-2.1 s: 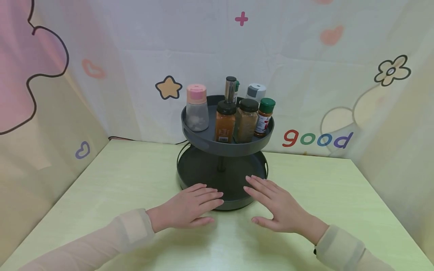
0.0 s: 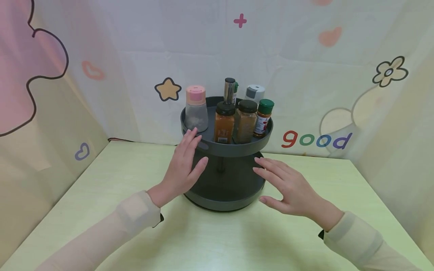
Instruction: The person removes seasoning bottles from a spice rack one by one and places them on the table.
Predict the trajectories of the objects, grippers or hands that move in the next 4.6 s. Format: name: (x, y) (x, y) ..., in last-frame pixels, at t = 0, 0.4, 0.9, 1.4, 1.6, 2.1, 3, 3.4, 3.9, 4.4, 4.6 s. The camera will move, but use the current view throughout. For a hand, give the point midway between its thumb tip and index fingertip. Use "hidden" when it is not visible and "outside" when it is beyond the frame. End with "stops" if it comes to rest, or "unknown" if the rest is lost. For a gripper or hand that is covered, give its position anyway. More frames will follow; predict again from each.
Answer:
left hand: (206, 146) (203, 135) (199, 125) (192, 121) stops
right hand: (255, 180) (255, 178) (254, 177) (255, 174) (256, 172) (256, 160) (243, 148) (239, 144) (236, 138) (234, 130) (232, 127)

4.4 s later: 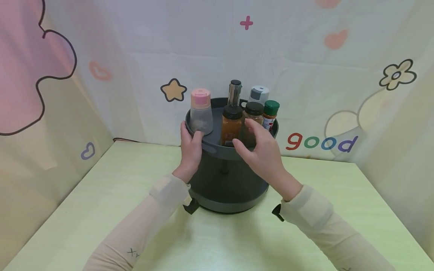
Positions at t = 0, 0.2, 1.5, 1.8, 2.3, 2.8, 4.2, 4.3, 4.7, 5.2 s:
black-capped jar of orange spice: (231, 127) (231, 127) (232, 127) (231, 127) (230, 127) (230, 127) (235, 123) (235, 122) (236, 120) (237, 119)
right hand: (239, 131) (237, 129) (234, 120) (232, 120) (229, 123) (230, 125) (234, 120) (234, 119) (235, 117) (236, 115)

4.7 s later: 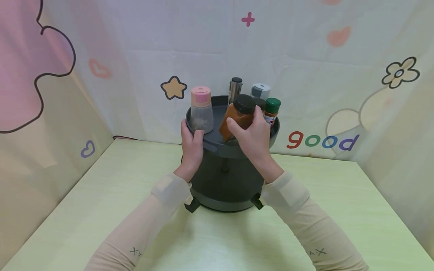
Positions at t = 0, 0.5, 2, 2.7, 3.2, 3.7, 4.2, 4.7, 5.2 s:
black-capped jar of orange spice: (237, 118) (238, 117) (235, 139) (240, 152) (246, 161) (251, 169) (258, 174) (265, 179) (271, 184)
right hand: (236, 115) (237, 113) (234, 132) (239, 146) (244, 154) (249, 161) (256, 166) (261, 172) (267, 176)

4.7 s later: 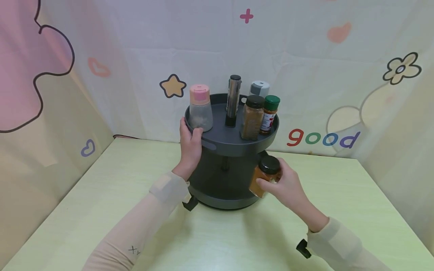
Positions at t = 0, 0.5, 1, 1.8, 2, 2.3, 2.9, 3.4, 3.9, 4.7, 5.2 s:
black-capped jar of orange spice: (264, 177) (270, 182) (274, 189) (275, 196) (274, 197) (274, 199) (272, 202) stops
right hand: (260, 170) (266, 174) (269, 180) (269, 188) (269, 190) (268, 192) (265, 196) (265, 197) (266, 197) (268, 193) (269, 190)

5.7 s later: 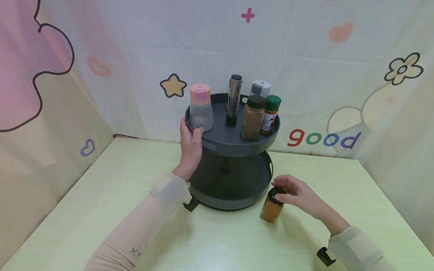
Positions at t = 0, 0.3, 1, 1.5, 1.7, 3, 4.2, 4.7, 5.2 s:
right hand: (272, 184) (274, 178) (276, 170) (276, 162) (277, 156) (274, 128) (263, 116) (257, 115) (254, 114)

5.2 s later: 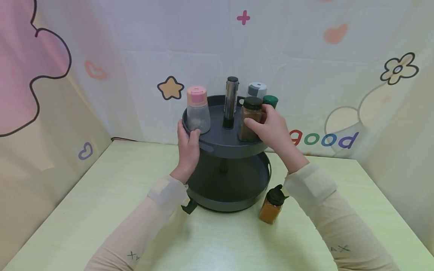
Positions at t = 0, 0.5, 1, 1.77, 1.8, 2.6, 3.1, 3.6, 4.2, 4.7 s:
black-capped jar of brown spice: (250, 120) (250, 120) (250, 120) (250, 121) (250, 121) (252, 120) (255, 118) (257, 117) (262, 112) (270, 114)
right hand: (251, 115) (249, 115) (248, 116) (248, 116) (249, 116) (249, 115) (252, 113) (253, 112) (258, 107) (266, 106)

